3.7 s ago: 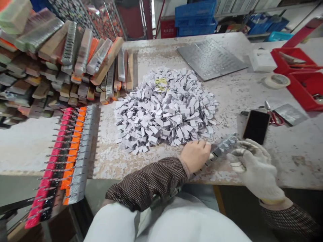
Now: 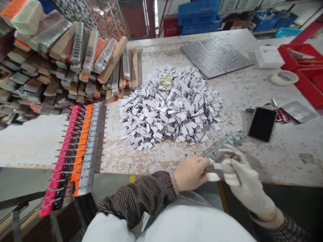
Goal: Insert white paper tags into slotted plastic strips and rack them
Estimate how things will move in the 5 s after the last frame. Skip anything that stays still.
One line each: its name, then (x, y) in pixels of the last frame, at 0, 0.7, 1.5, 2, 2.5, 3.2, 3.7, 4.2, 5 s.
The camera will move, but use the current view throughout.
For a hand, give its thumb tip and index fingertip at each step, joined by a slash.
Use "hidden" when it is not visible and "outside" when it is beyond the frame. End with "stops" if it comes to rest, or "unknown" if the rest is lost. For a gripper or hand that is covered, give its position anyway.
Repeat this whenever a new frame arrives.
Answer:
grey slotted plastic strip: (208, 157) (206, 161) (206, 164) (206, 164) (206, 164) (206, 164) (206, 164) (208, 161) (209, 159)
white paper tag: hidden hidden hidden (209, 144) (206, 159) (220, 182) (218, 167) hidden hidden
left hand: (216, 180)/(207, 171) (207, 174)/(201, 160) (209, 153)/(206, 146) (209, 147)/(205, 147) (220, 177)/(204, 170) (234, 201)/(207, 192) (219, 182)/(205, 176) (202, 174)/(202, 166) (213, 174)/(205, 170)
right hand: (223, 164)/(223, 166) (220, 150)/(219, 152) unknown

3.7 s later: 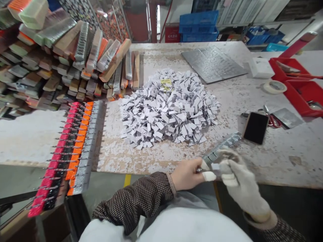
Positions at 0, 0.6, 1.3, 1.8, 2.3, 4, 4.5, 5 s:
white paper tag: hidden hidden (209, 164) (219, 188) hidden hidden hidden hidden
white paper tag: hidden hidden hidden hidden hidden (217, 145) (213, 166) (222, 186)
left hand: (218, 180)/(203, 176) (201, 174)/(201, 167) (212, 172)/(204, 169) (232, 211)/(209, 205) (228, 202)/(201, 196) (215, 151)/(218, 151) (220, 183)/(210, 167) (238, 205)/(206, 195)
right hand: (220, 168)/(218, 167) (214, 153)/(217, 156) (216, 163)/(214, 164) (220, 184)/(215, 176) unknown

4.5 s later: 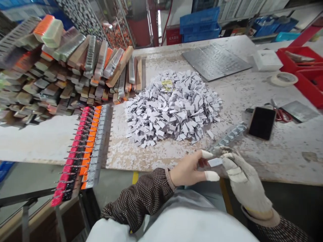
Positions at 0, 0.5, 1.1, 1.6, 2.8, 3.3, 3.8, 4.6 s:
grey slotted plastic strip: (211, 152) (211, 152) (208, 154) (211, 151) (211, 147) (211, 147) (211, 147) (214, 144)
white paper tag: (215, 162) (221, 179) hidden hidden hidden hidden hidden hidden
white paper tag: hidden hidden hidden hidden (212, 158) (224, 186) hidden hidden
left hand: (220, 177)/(211, 162) (235, 196)/(206, 188) (208, 175)/(200, 160) (199, 167)/(197, 160) (213, 164)/(208, 156) (233, 203)/(208, 195) (219, 180)/(202, 179) (205, 169)/(199, 159)

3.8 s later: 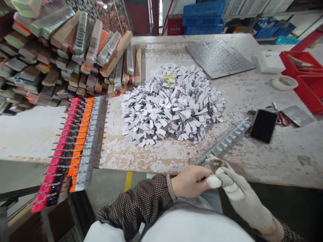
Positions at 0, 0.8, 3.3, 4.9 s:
left hand: (225, 185)/(205, 183) (206, 170)/(199, 160) (228, 196)/(202, 195) (218, 186)/(205, 184)

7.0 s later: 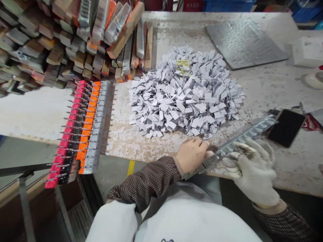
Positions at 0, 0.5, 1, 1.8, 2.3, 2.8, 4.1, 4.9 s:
white paper tag: hidden hidden hidden (198, 152) (221, 182) (222, 188) hidden hidden
left hand: (210, 154)/(205, 149) (197, 148)/(199, 148) (192, 147)/(196, 145) (193, 150)/(193, 146) (225, 193)/(200, 189) (233, 199)/(202, 192) (206, 171)/(199, 162) (214, 155)/(214, 157)
right hand: (222, 158)/(229, 159) (241, 168)/(247, 171) (236, 171)/(239, 173) (221, 168)/(225, 165) (227, 181)/(224, 182) (232, 192)/(227, 187) (214, 160)/(221, 163) (232, 173)/(224, 173)

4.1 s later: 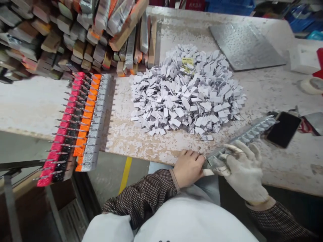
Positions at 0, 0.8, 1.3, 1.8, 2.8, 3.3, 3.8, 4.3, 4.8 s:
white paper tag: hidden (222, 154) (228, 180) (230, 187) hidden hidden hidden hidden hidden
white paper tag: hidden hidden hidden hidden hidden hidden (225, 169) (227, 192) (213, 176)
left hand: (208, 169)/(201, 160) (219, 153)/(219, 155) (232, 190)/(214, 186) (239, 199)/(208, 190) (199, 170)/(196, 164) (214, 146)/(213, 148) (229, 191)/(221, 170) (246, 223)/(210, 202) (211, 184)/(202, 177)
right hand: (216, 158)/(224, 161) (237, 171)/(228, 171) (236, 177)/(233, 183) (233, 186)/(232, 191) (211, 160)/(214, 163) (234, 172)/(236, 173) (232, 171)/(230, 164) (229, 188)/(223, 179) (217, 177)/(216, 180)

